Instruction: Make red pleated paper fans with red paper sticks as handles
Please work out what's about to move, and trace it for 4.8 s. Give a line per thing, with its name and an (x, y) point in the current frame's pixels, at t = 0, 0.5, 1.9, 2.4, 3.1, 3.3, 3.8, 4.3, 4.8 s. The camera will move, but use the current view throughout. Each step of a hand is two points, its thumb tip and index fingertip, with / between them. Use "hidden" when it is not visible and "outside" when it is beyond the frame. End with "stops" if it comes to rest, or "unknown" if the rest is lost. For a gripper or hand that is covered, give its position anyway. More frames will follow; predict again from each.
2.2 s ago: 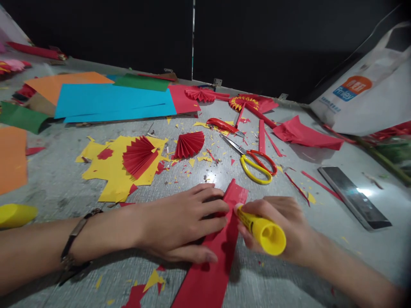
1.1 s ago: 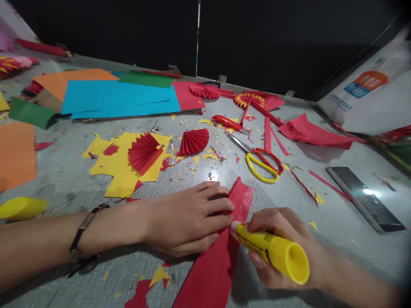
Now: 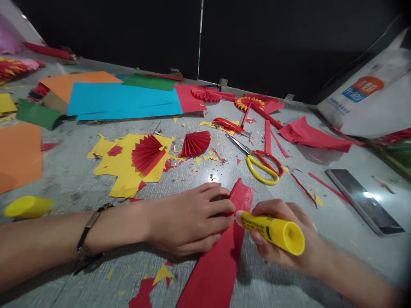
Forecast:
red folded paper strip: (220, 255) (218, 254) (223, 254) (224, 247) (246, 246) (243, 247) (237, 243) (237, 247) (235, 243)
yellow glue stick: (270, 229) (255, 284) (271, 219) (257, 289) (263, 204) (262, 207) (270, 232) (262, 214) (267, 231)
left hand: (221, 241)/(232, 229) (221, 241)/(233, 230) (223, 242)/(231, 228) (224, 237)/(229, 224) (218, 228)/(219, 228) (217, 223)/(220, 227) (216, 218)/(217, 226) (216, 220)/(216, 226) (215, 221)/(215, 228)
right hand: (255, 229)/(255, 219) (250, 293)/(247, 290) (256, 221)/(258, 213) outside/(255, 288) (262, 197)/(254, 200) (256, 205)/(251, 204) (260, 251)/(252, 234) (256, 224)/(249, 214) (257, 246)/(250, 232)

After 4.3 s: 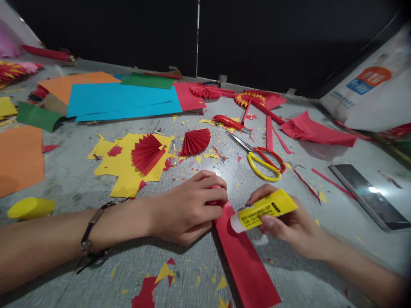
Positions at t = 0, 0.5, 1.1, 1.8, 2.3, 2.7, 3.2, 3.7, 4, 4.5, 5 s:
red folded paper strip: (239, 245) (237, 241) (239, 239) (235, 238) (236, 236) (237, 241) (237, 240) (239, 243) stops
yellow glue stick: (263, 211) (269, 228) (282, 240) (278, 268) (265, 278) (312, 279) (294, 280) (315, 271) (306, 261) (303, 304) (326, 257)
right hand: (257, 221)/(250, 211) (258, 243)/(252, 230) (266, 260)/(261, 234) (275, 281)/(259, 270) outside (308, 300)/(284, 272) outside/(281, 287) outside/(292, 273) (298, 275)/(280, 251) outside (319, 276)/(294, 256)

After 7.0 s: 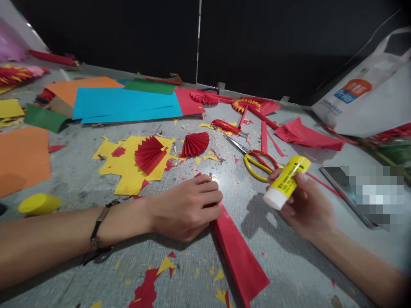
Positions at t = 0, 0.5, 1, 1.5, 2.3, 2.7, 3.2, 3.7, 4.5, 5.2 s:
red folded paper strip: (232, 241) (245, 241) (240, 236) (242, 235) (233, 212) (232, 212) (232, 218) (229, 219) (232, 222) (240, 232)
yellow glue stick: (286, 182) (267, 175) (246, 128) (229, 138) stops
left hand: (214, 216)/(210, 221) (215, 214)/(216, 220) (215, 218)/(219, 221) (215, 219)/(222, 221) (218, 212)/(218, 220) (222, 216)/(219, 219) (221, 217)/(218, 223) (222, 213)/(214, 221) (226, 268)/(208, 232) (228, 238)/(205, 251)
right hand: (294, 173)/(273, 178) (285, 168)/(267, 179) (226, 144)/(231, 137) (236, 158)/(239, 144) (254, 225)/(238, 225) (248, 235)/(234, 226) (256, 235)/(238, 229) (251, 233)/(235, 227) (278, 271)/(259, 242) (296, 270)/(275, 244)

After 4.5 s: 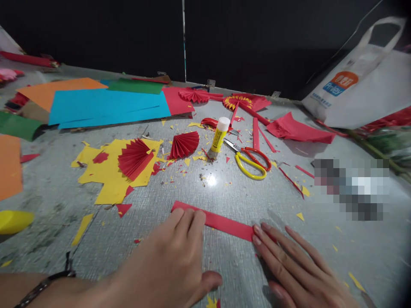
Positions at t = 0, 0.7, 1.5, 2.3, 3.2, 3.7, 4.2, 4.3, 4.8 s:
red folded paper strip: (225, 225) (231, 235) (224, 206) (217, 206) (222, 244) (221, 246) (222, 246) (221, 246) (219, 248)
scissors with red and yellow handles: (245, 157) (245, 157) (245, 157) (245, 157) (243, 157) (280, 168) (267, 203) (268, 212) (268, 204)
left hand: (219, 274)/(199, 238) (216, 246)/(192, 261) (212, 274)/(226, 277) (218, 240)/(208, 233) (210, 274)/(199, 273) (205, 269)/(199, 272) (204, 266)/(201, 271) (205, 266)/(201, 271) (205, 278)/(204, 275)
right hand: (272, 274)/(252, 244) (291, 270)/(268, 245) (238, 207)/(223, 205) (235, 273)/(216, 208) (249, 163)/(246, 149) (285, 177)/(277, 156) (283, 219)/(259, 200) stops

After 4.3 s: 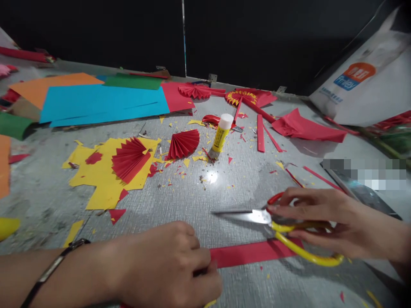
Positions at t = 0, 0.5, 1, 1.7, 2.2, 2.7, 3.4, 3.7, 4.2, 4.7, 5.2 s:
scissors with red and yellow handles: (277, 222) (277, 213) (282, 236) (281, 221) (277, 229) (271, 242) (257, 220) (261, 220) (261, 227) (269, 233) (272, 256)
left hand: (205, 279)/(201, 285) (205, 293)/(204, 290) (205, 300)/(204, 291) (202, 287)/(204, 287) (197, 287)/(203, 290) (193, 306)/(205, 294) (200, 300)/(206, 290) (200, 300)/(207, 290) (199, 297)/(207, 290) stops
right hand: (293, 230)/(265, 210) (294, 228)/(265, 209) (295, 235)/(263, 218) (295, 235)/(264, 217) (294, 242)/(263, 221) (287, 239)/(257, 220) (277, 240)/(246, 218) (277, 238)/(247, 218) (279, 242)/(248, 220) (286, 250)/(253, 231) (289, 252)/(257, 233)

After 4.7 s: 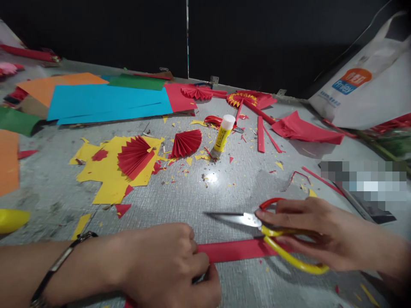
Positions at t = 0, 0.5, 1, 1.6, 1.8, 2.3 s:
scissors with red and yellow handles: (267, 228) (270, 248) (270, 232) (267, 241) (266, 237) hidden

